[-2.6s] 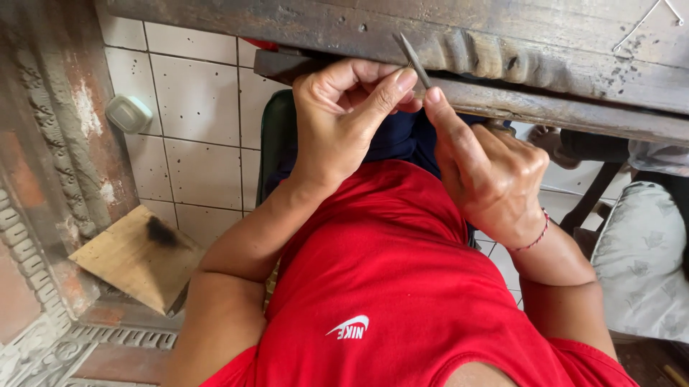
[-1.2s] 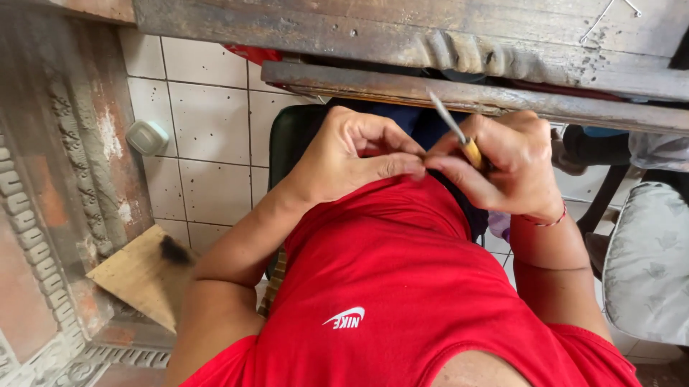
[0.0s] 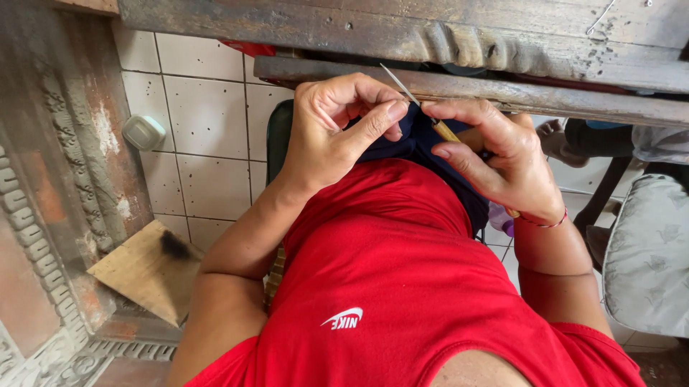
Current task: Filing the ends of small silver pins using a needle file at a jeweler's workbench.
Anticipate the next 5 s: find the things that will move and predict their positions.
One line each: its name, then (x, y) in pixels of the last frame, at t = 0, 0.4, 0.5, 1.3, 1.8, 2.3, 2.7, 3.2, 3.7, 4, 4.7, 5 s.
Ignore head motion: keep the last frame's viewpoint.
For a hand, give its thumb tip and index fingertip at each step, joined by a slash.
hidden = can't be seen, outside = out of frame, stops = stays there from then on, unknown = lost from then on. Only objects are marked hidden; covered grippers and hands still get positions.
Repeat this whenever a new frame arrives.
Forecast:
needle file with wooden handle: (439, 127) (462, 102) (452, 106) (405, 54) (410, 69) (432, 96) (427, 77) (448, 76) (441, 95) (447, 90) (421, 53) (443, 90)
small bunch of silver pins: (408, 101) (397, 58) (397, 57) (397, 53) (396, 57) (401, 55) (401, 54) (397, 58) (413, 58) (406, 56) (409, 54) (412, 52)
left hand: (402, 108)/(402, 112) (392, 69)/(396, 74) (393, 67)/(396, 74) (394, 67)/(398, 69) (396, 68)/(397, 75) (396, 66)/(395, 81) (400, 62)/(399, 77) (393, 63)/(390, 67) (407, 62)/(401, 71) (398, 63)/(398, 64) (400, 65)/(400, 60) (406, 62)/(400, 55)
right hand: (438, 149)/(432, 114) (456, 121)/(460, 80) (448, 126)/(451, 86) (421, 93)/(419, 51) (423, 109)/(417, 75) (450, 131)/(440, 102) (447, 114)/(435, 84) (453, 110)/(453, 78) (461, 132)/(450, 102) (465, 128)/(454, 97) (449, 98)/(432, 62) (469, 126)/(450, 97)

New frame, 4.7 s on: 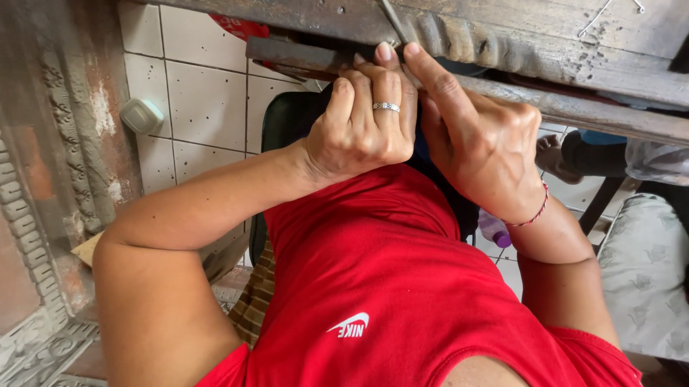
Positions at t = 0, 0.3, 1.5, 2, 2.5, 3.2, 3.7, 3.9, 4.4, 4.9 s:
needle file with wooden handle: (408, 46) (429, 87) outside outside outside (634, 24) (610, 15) (606, 26) (609, 8) (629, 12)
small bunch of silver pins: (392, 43) (394, 41) outside hidden hidden hidden hidden hidden hidden hidden
left hand: (382, 54)/(383, 49) (387, 50)/(383, 44) outside outside outside outside outside outside outside outside
right hand: (434, 95)/(417, 56) (453, 125)/(434, 94) outside outside outside (629, 34)/(633, 62) (561, 26)/(609, 40) (587, 29)/(598, 77) (572, 16)/(588, 30) (588, 25)/(592, 42)

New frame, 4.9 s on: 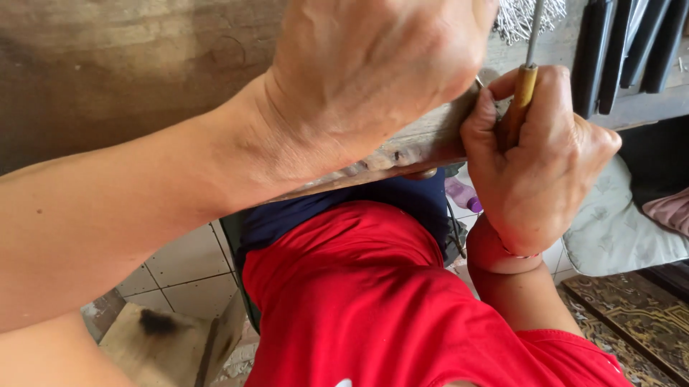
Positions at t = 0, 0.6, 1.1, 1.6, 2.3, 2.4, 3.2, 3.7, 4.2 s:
needle file with wooden handle: (525, 77) (638, 63) (530, 97) (550, 102) outside outside (617, 5) outside (550, 33)
small bunch of silver pins: hidden (538, 49) outside outside outside outside (501, 37) (494, 42) (503, 42)
left hand: outside/(445, 35) (536, 66)/(568, 46) outside outside outside outside outside/(507, 14) (522, 1)/(510, 21) outside
right hand: (494, 92)/(503, 108) (539, 64)/(558, 79) (479, 100)/(500, 96) (521, 93)/(526, 99) outside (467, 5)/(532, 11) outside/(551, 18) (514, 5)/(519, 37) (461, 89)/outside

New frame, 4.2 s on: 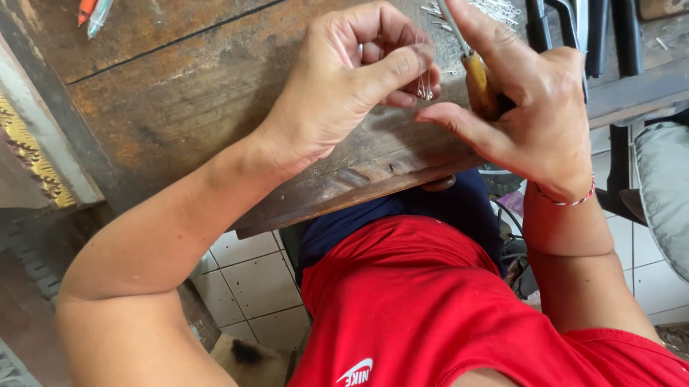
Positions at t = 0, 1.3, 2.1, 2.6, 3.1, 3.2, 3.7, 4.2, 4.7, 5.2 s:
needle file with wooden handle: (474, 67) (467, 51) (479, 66) (522, 58) (514, 72) (511, 73) (498, 65) (460, 114) (412, 227) (409, 231)
small bunch of silver pins: (424, 84) (420, 70) (429, 77) (456, 81) (457, 83) (459, 80) (459, 74) (352, 228) (367, 235) (375, 231)
left hand: (430, 54)/(425, 57) (427, 50)/(433, 49) (444, 62)/(441, 65) (448, 79)/(437, 84) (457, 79)/(450, 77) (461, 76)/(456, 74) (459, 79)/(455, 74) (345, 230)/(345, 226) (364, 244)/(367, 239) (374, 238)/(374, 237)
right hand: (419, 117)/(454, 0) (399, 89)/(442, 3) (414, 98)/(458, 36) (459, 81)/(469, 85) (467, 88)/(467, 88) (467, 88)/(476, 91) (468, 86)/(502, 106) (453, 140)/(476, 86) (416, 240)/(400, 211) (416, 243)/(397, 220)

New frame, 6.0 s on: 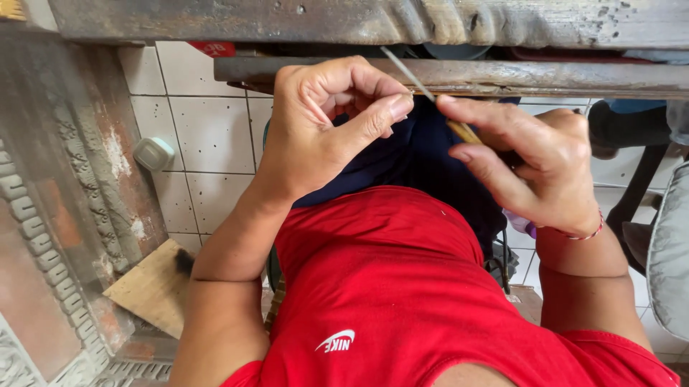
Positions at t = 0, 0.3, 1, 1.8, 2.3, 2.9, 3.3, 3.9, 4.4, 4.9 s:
needle file with wooden handle: (458, 127) (475, 125) (469, 101) (446, 96) (441, 139) (442, 117) (451, 96) (423, 85) (427, 86) (398, 46)
small bunch of silver pins: (411, 95) (411, 104) (426, 103) (402, 90) (398, 113) (394, 84) (384, 42) (375, 41) stops
left hand: (410, 102)/(403, 106) (410, 113)/(404, 116) (428, 99)/(426, 92) (394, 102)/(403, 96) (390, 123)/(387, 127) (389, 89)/(389, 96) (379, 59)/(384, 56) (371, 53)/(375, 59) (367, 58)/(374, 65) (370, 59)/(375, 58)
right hand: (451, 149)/(448, 108) (456, 150)/(454, 111) (407, 123)/(443, 65) (382, 143)/(439, 60) (431, 164)/(440, 115) (430, 140)/(435, 94) (455, 109)/(451, 72) (441, 117)/(431, 91) (448, 114)/(432, 90) (434, 75)/(402, 49)

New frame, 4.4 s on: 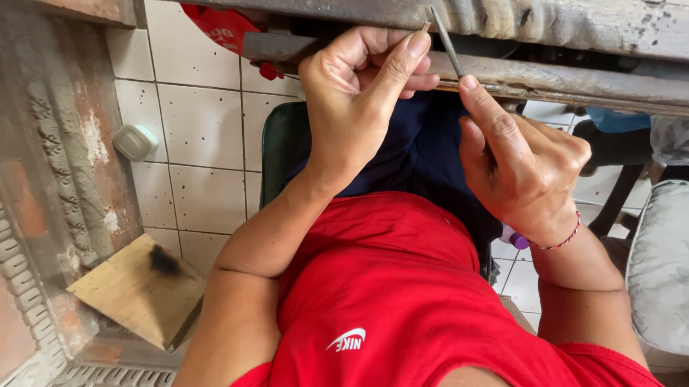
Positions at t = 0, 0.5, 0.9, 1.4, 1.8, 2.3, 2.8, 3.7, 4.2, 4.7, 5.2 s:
needle file with wooden handle: (463, 80) (439, 36) (450, 71) (516, 85) (509, 204) (519, 39) (530, 31) (445, 66) (461, 34) (457, 68) (438, 38)
small bunch of silver pins: (425, 28) (427, 26) (424, 27) (445, 83) (446, 222) (442, 96) (424, 45) (416, 18) stops
left hand: (421, 39)/(419, 50) (421, 42)/(422, 44) (422, 43)/(420, 46) (435, 95)/(432, 99) (435, 229)/(444, 224) (437, 104)/(438, 109) (413, 58)/(418, 59) (414, 30)/(413, 44) (413, 29)/(413, 46) (410, 30)/(413, 46) (411, 35)/(416, 38)
right hand: (480, 110)/(470, 84) (469, 70)/(447, 38) (468, 106)/(456, 77) (460, 105)/(470, 55) (477, 230)/(451, 223) (449, 87)/(459, 97) (483, 74)/outside (463, 99)/(453, 71) (459, 50)/(456, 12) (465, 96)/(464, 68) (446, 56)/(436, 17)

